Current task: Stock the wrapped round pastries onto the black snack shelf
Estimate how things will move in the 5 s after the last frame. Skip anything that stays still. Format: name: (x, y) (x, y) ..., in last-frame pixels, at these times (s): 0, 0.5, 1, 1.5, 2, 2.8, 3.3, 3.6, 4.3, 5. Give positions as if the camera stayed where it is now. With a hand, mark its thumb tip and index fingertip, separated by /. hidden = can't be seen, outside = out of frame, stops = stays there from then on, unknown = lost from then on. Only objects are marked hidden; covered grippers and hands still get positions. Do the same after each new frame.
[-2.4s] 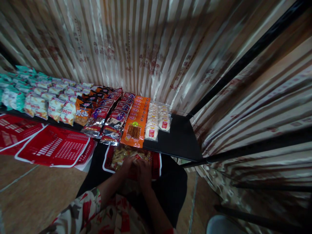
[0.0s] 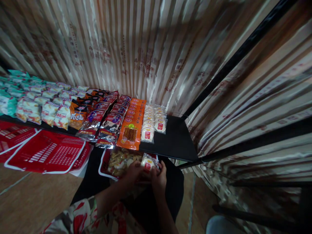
wrapped round white pastry with red label: (149, 164) (156, 162) (160, 156) (162, 152) (164, 147) (165, 141) (164, 137) (163, 134) (162, 131) (161, 130)
left hand: (145, 167)/(143, 167) (150, 164)/(152, 163) (155, 159)/(154, 157) (155, 154)/(155, 153) (156, 150)/(160, 149) (161, 148)/(160, 142) (161, 147)/(165, 142) (161, 147)/(165, 142) (162, 144)/(164, 140) (161, 144)/(164, 139)
right hand: (154, 166)/(160, 161) (163, 163)/(163, 161) (167, 157)/(166, 153) (168, 151)/(168, 148) (170, 147)/(170, 144) (171, 141)/(170, 140) (169, 136)/(169, 135) (169, 134)/(168, 134) (167, 131)/(167, 131) (167, 133)/(166, 132)

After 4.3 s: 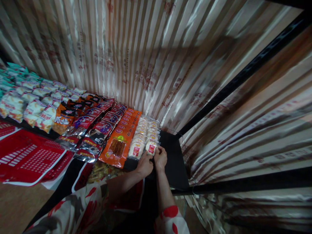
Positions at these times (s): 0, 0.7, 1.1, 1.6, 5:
left hand: (149, 163)/(153, 158) (149, 163)/(153, 158) (151, 164)/(155, 161) (148, 170)/(152, 166) (115, 182)/(118, 182)
right hand: (158, 149)/(158, 148) (157, 151)/(157, 149) (157, 151)/(157, 149) (155, 160)/(156, 155) unknown

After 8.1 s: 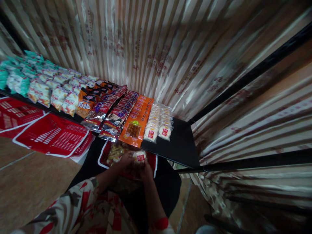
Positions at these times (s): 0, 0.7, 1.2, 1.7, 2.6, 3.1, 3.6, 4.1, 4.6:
wrapped round white pastry with red label: (140, 157) (139, 156) (139, 158) (142, 160) (160, 152) (166, 145) (167, 141) (167, 137) (166, 136)
left hand: (136, 159)/(136, 155) (136, 161)/(135, 160) (134, 161)/(135, 158) (138, 163)/(139, 161) (152, 152)/(155, 148) (160, 151)/(163, 142) (161, 153)/(164, 143) (163, 152)/(166, 143) (162, 150)/(164, 142)

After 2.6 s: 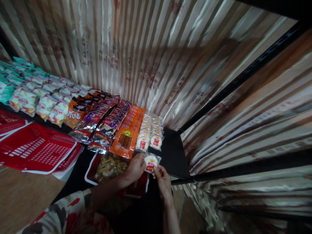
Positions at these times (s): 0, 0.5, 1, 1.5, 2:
wrapped round white pastry with red label: (151, 163) (157, 156) (158, 151) (157, 147) (156, 146)
left hand: (143, 163)/(146, 159) (151, 162)/(154, 152) (152, 164)/(155, 153) (154, 163)/(157, 154) (153, 161)/(155, 152)
right hand: (154, 167)/(154, 166) (160, 159)/(160, 158) (161, 154)/(161, 154) (160, 150)/(160, 150) (160, 148)/(160, 148)

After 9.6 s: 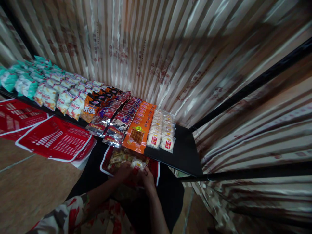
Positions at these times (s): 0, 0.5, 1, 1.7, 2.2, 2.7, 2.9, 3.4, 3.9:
wrapped round white pastry with red label: (138, 166) (145, 169) (155, 165) (168, 154) (168, 150) stops
left hand: (131, 170)/(131, 169) (138, 172)/(137, 173) (147, 166)/(148, 165) (158, 157)/(161, 151) (161, 154)/(164, 149) (162, 153)/(163, 148) (162, 153)/(164, 149) (163, 156)/(167, 150) (164, 157)/(168, 151)
right hand: (139, 169)/(139, 168) (148, 172)/(147, 168) (159, 168)/(158, 163) (172, 157)/(171, 153) (172, 153)/(172, 150) stops

